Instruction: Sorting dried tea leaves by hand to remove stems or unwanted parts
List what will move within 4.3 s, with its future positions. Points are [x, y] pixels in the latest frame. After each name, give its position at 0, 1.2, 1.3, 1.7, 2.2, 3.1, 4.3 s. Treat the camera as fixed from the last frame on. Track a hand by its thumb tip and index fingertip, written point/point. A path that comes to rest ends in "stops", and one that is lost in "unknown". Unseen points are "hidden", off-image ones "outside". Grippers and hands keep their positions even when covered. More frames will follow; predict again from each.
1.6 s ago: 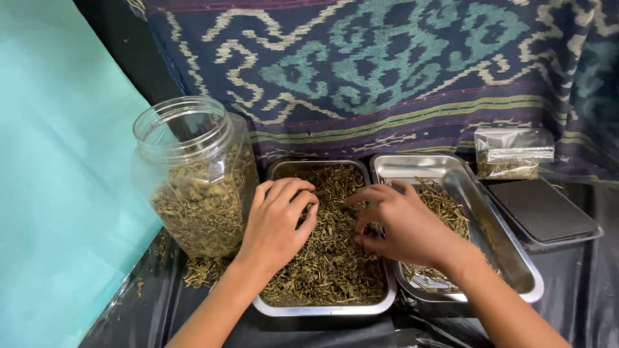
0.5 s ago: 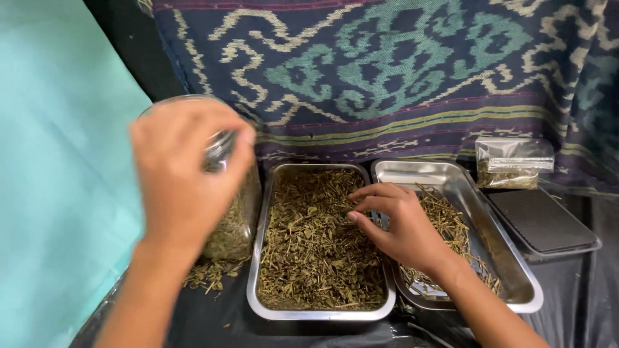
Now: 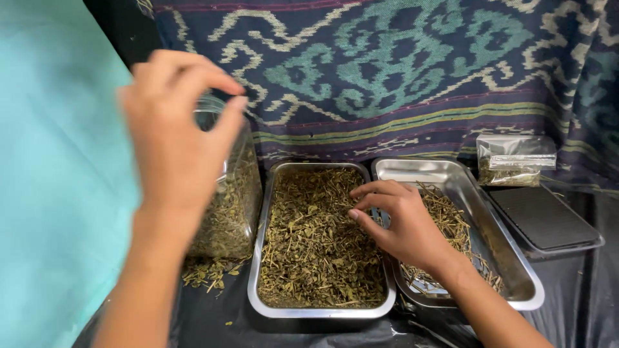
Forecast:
left hand: [241, 98]/[236, 92] [326, 208]/[328, 203] [327, 208]/[329, 203] [338, 214]/[335, 214] [334, 212]/[332, 212] [224, 121]/[224, 131] [318, 206]/[313, 199]
right hand: [351, 216]/[351, 214] [341, 240]/[342, 232] [340, 239]/[341, 230] [351, 213]/[347, 209] [352, 211]/[350, 209] [346, 215]/[347, 209] [352, 245]/[360, 204]

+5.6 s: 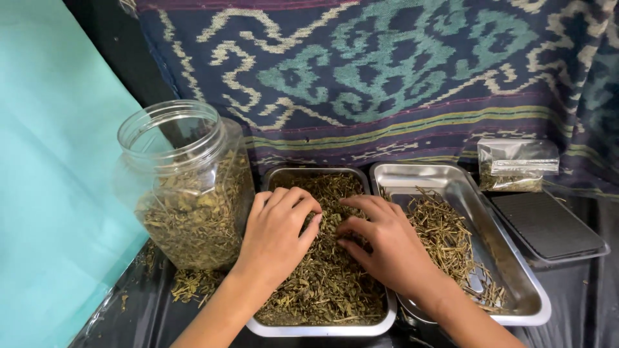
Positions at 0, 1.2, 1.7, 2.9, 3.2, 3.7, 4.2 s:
left hand: [318, 216]/[319, 212] [315, 236]/[304, 226] [318, 227]/[317, 226] [313, 218]/[313, 218] stops
right hand: [342, 244]/[341, 234] [347, 233]/[328, 206] [348, 234]/[345, 229] [367, 222]/[366, 218] [355, 238]/[351, 231] [356, 227]/[353, 225] [342, 253]/[338, 242]

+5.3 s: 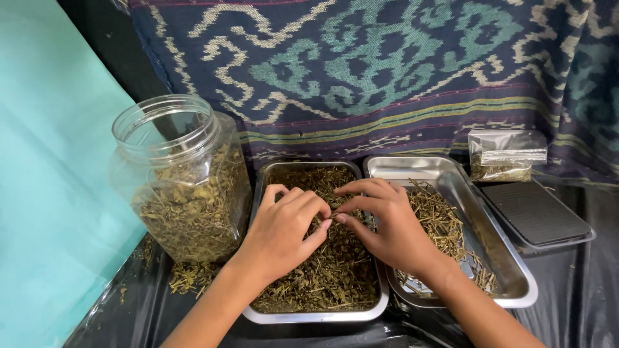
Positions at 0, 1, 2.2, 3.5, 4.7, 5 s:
left hand: [329, 220]/[325, 222] [194, 126]/[185, 143] [308, 223]/[307, 219] [321, 214]/[321, 207] [332, 219]/[331, 213] [330, 215]/[327, 214]
right hand: [340, 218]/[336, 216] [342, 218]/[340, 211] [386, 200]/[392, 207] [369, 201]/[367, 199] [344, 220]/[342, 218] [343, 216]/[341, 216]

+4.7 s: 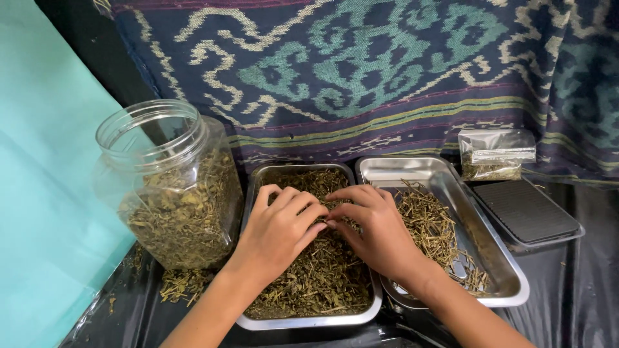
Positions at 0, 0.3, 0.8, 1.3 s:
left hand: [323, 222]/[321, 216] [321, 219]/[317, 218] [319, 215]/[316, 214] [312, 230]/[320, 223]
right hand: [335, 223]/[333, 221] [334, 219]/[332, 219] [338, 219]/[335, 217] [364, 206]/[373, 208]

